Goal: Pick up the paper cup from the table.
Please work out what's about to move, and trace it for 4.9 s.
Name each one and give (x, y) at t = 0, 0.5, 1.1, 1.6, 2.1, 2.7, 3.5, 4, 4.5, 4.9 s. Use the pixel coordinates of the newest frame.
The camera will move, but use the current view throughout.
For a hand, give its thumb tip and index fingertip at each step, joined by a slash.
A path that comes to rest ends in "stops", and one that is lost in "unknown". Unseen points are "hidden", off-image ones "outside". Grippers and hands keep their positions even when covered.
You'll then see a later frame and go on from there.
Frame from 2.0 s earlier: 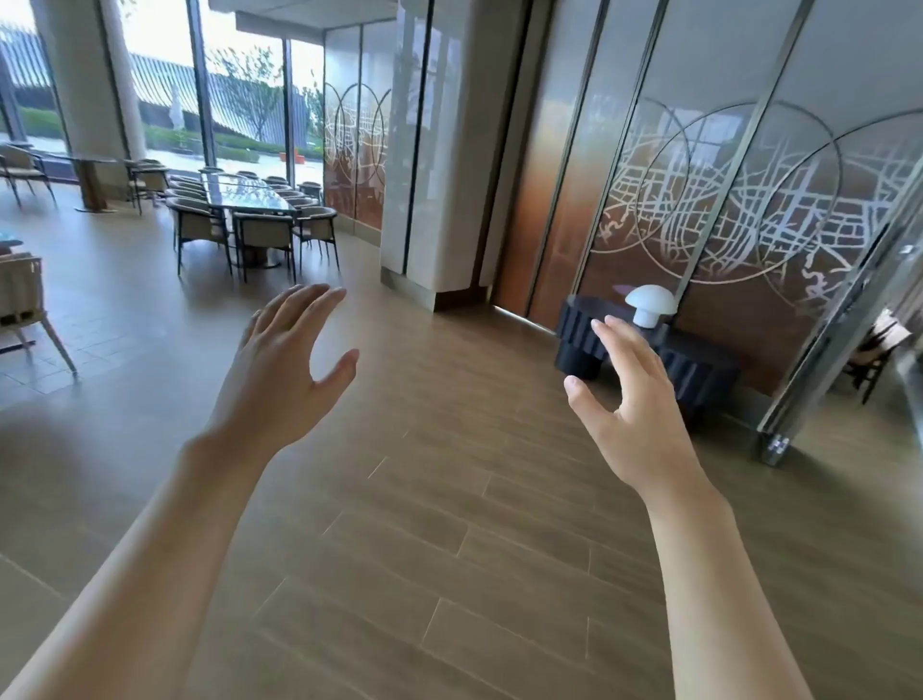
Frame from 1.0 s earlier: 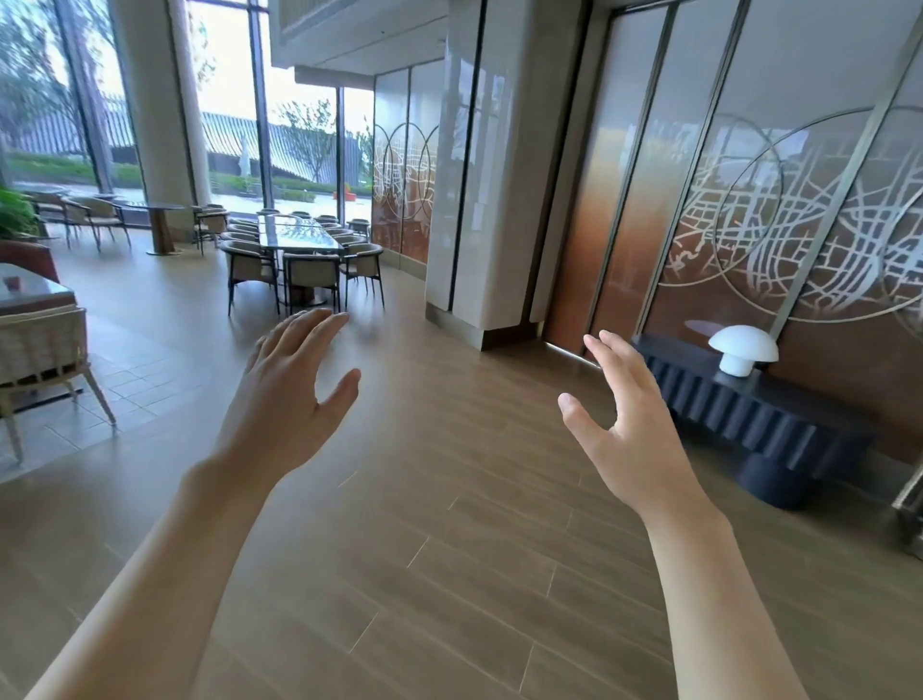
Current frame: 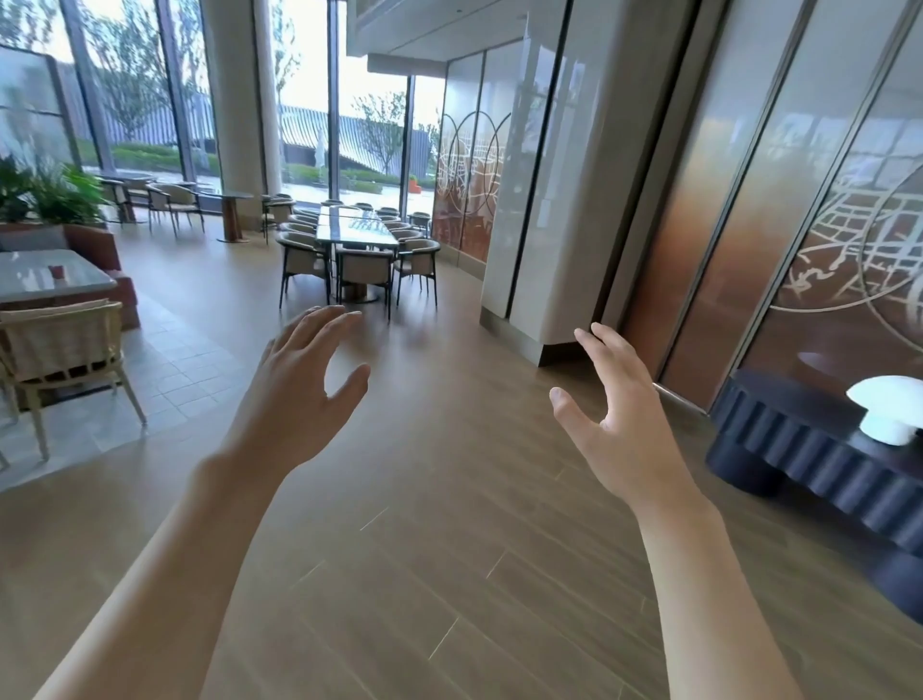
left hand: (359, 370)/(352, 317) (292, 291)/(290, 258) (231, 267)/(222, 245) (275, 238)/(265, 216) (266, 230)/(256, 214) (236, 216)/(229, 199) (232, 220)/(223, 208) (255, 210)/(248, 200) (238, 210)/(232, 202) (209, 193)/(204, 186)
right hand: (559, 389)/(577, 328) (427, 300)/(446, 265) (348, 269)/(359, 238) (365, 235)/(370, 214) (345, 232)/(347, 215) (304, 219)/(312, 206) (283, 218)/(288, 208) (297, 209)/(300, 201) (274, 211)/(277, 203) (240, 196)/(245, 189)

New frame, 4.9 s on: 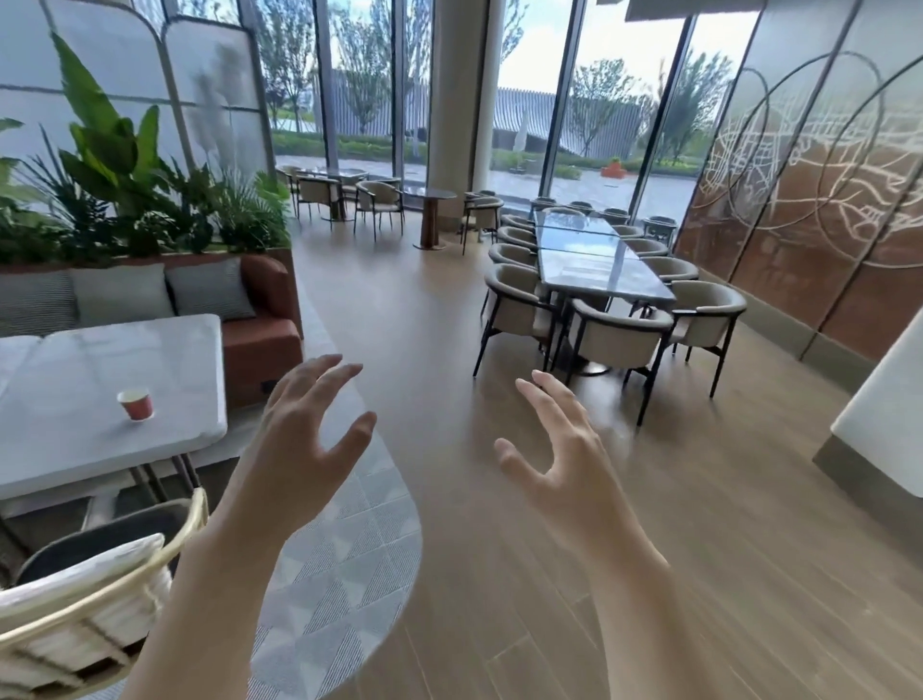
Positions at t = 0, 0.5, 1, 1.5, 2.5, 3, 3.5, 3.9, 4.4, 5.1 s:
left hand: (371, 413)/(360, 364) (275, 362)/(267, 334) (327, 290)/(311, 273) (382, 279)/(368, 267) (325, 230)/(319, 222) (283, 229)/(272, 223) (269, 214)/(251, 207) (256, 220)/(239, 211) (219, 230)/(198, 224) (93, 242)/(68, 235)
right hand: (501, 440)/(519, 376) (391, 358)/(406, 313) (410, 281)/(415, 253) (436, 278)/(438, 258) (361, 228)/(366, 212) (321, 222)/(321, 208) (297, 208)/(289, 196) (288, 210)/(276, 199) (252, 222)/(235, 215) (149, 236)/(131, 225)

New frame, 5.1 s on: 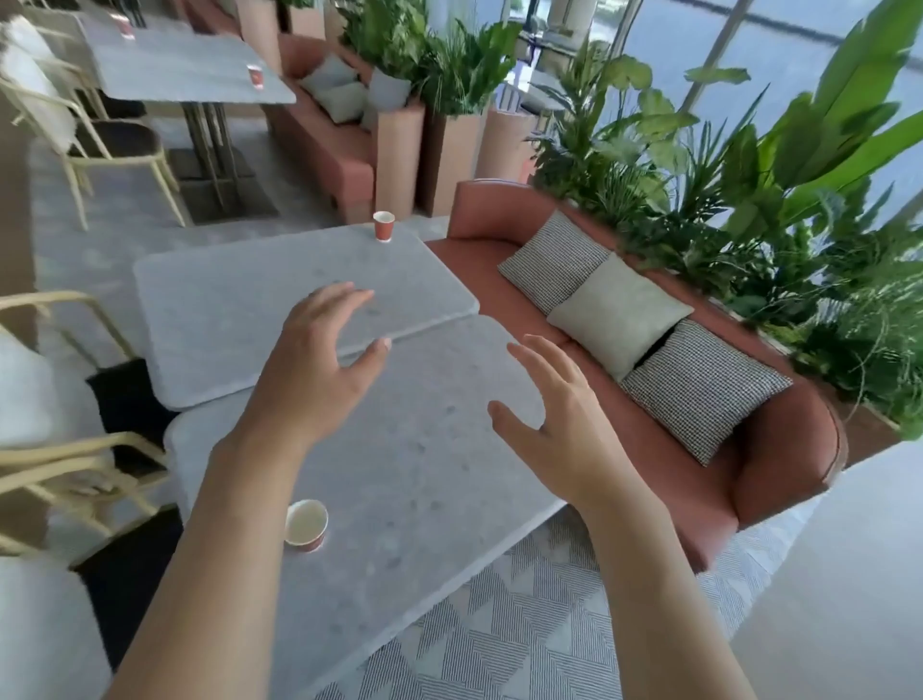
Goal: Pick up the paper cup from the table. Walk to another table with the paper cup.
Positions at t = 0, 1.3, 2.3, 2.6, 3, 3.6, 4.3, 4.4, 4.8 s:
red paper cup: (306, 525) (305, 526) (378, 563) (392, 530) (401, 472) (329, 519) outside outside hidden
left hand: (380, 340)/(370, 296) (320, 535)/(276, 494) (388, 574)/(361, 536) (410, 536)/(379, 509) (414, 475)/(384, 449) (360, 516)/(306, 496) outside outside unknown
right hand: (492, 400)/(511, 341) (359, 537)/(350, 490) (408, 567)/(394, 514) (427, 551)/(413, 497) (426, 506)/(416, 449) (362, 531)/(345, 503) outside outside unknown

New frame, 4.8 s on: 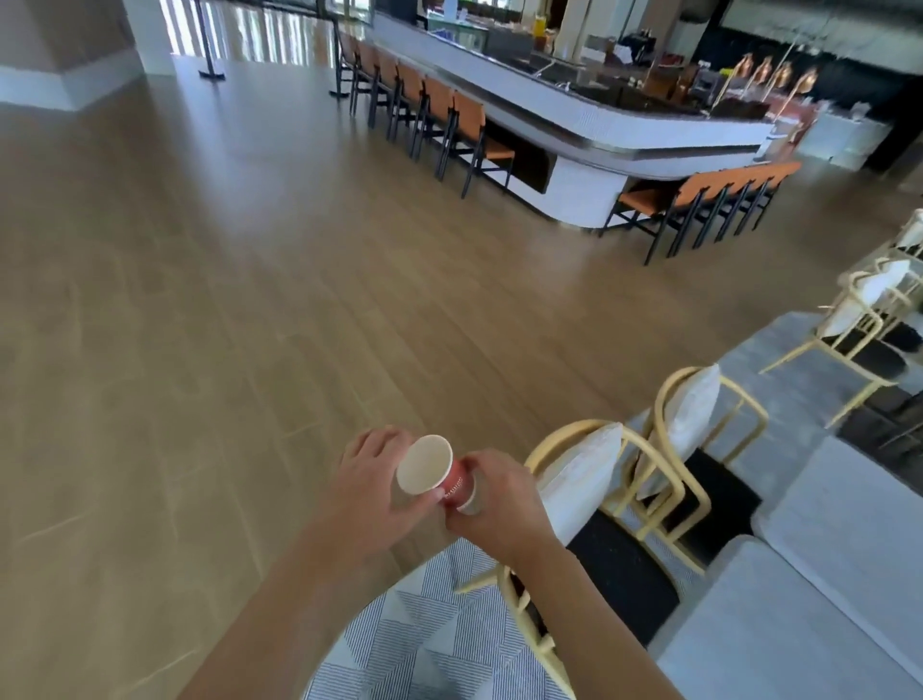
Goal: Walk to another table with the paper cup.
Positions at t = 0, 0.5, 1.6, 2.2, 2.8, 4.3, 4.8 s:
red paper cup: (436, 472) (385, 394) (412, 217) (434, 188) (548, 191) (682, 147) (725, 168)
left hand: (441, 487)/(416, 437) (388, 401)/(368, 368) (410, 213)/(410, 202) (427, 182)/(434, 174) (546, 188)/(553, 177) (681, 137)/(688, 140) (724, 162)/(729, 162)
right hand: (442, 508)/(453, 476) (391, 418)/(401, 404) (414, 238)/(424, 228) (432, 209)/(444, 197) (543, 209)/(556, 204) (672, 163)/(686, 157) (715, 182)/(730, 177)

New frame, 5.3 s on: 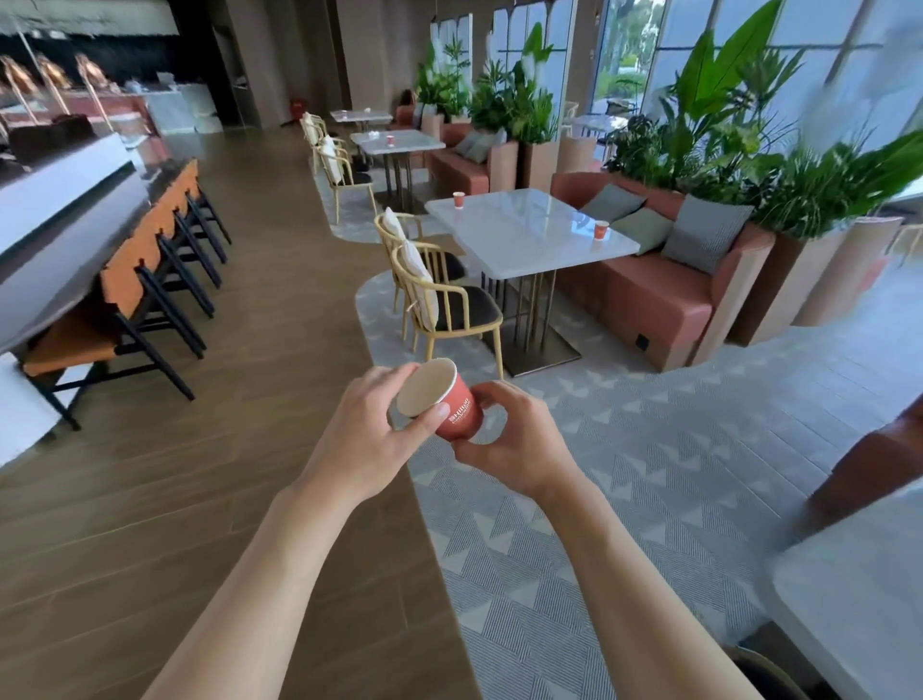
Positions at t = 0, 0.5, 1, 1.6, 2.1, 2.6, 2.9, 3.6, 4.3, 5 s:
red paper cup: (440, 400) (515, 346) (520, 279) (538, 269) (640, 253) (772, 270) (832, 287) outside outside outside
left hand: (443, 401)/(426, 370) (517, 341)/(507, 318) (516, 270)/(524, 259) (532, 260)/(542, 253) (641, 246)/(644, 235) (776, 262)/(783, 252) (835, 284)/(846, 271) outside outside outside
right hand: (456, 445)/(466, 402) (520, 382)/(532, 353) (518, 308)/(535, 290) (536, 295)/(551, 280) (636, 279)/(650, 265) (761, 297)/(779, 286) (815, 309)/(837, 301) (915, 278)/outside outside outside

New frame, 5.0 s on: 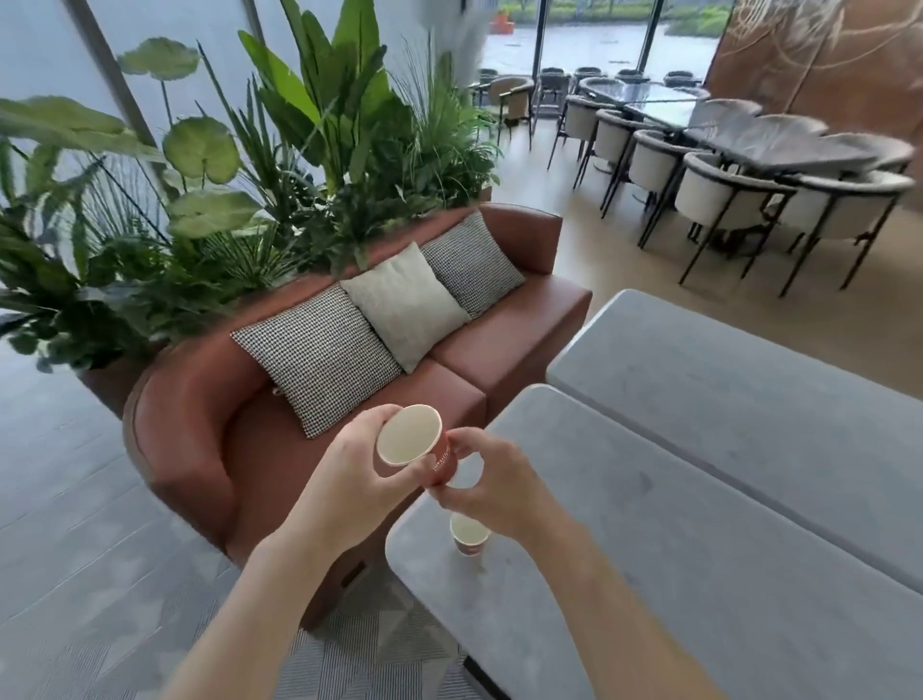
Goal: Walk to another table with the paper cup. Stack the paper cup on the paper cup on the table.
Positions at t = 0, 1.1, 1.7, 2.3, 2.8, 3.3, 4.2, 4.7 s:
red paper cup: (417, 443) (440, 443) (479, 478) (572, 579) (578, 613) (649, 630) (627, 645) (622, 645)
red paper cup: (470, 534) (465, 523) (528, 564) (640, 673) (637, 694) (635, 697) (622, 683) (614, 685)
left hand: (428, 457)/(409, 412) (445, 460)/(447, 427) (490, 500)/(486, 464) (580, 607)/(575, 559) (581, 650)/(583, 601) (631, 654)/(661, 612) (618, 671)/(641, 627) (615, 674)/(633, 627)
right hand: (434, 488)/(439, 447) (445, 523)/(483, 483) (521, 573)/(541, 533) (634, 691)/(653, 633) outside/(688, 669) outside outside/(661, 670) outside/(635, 672)

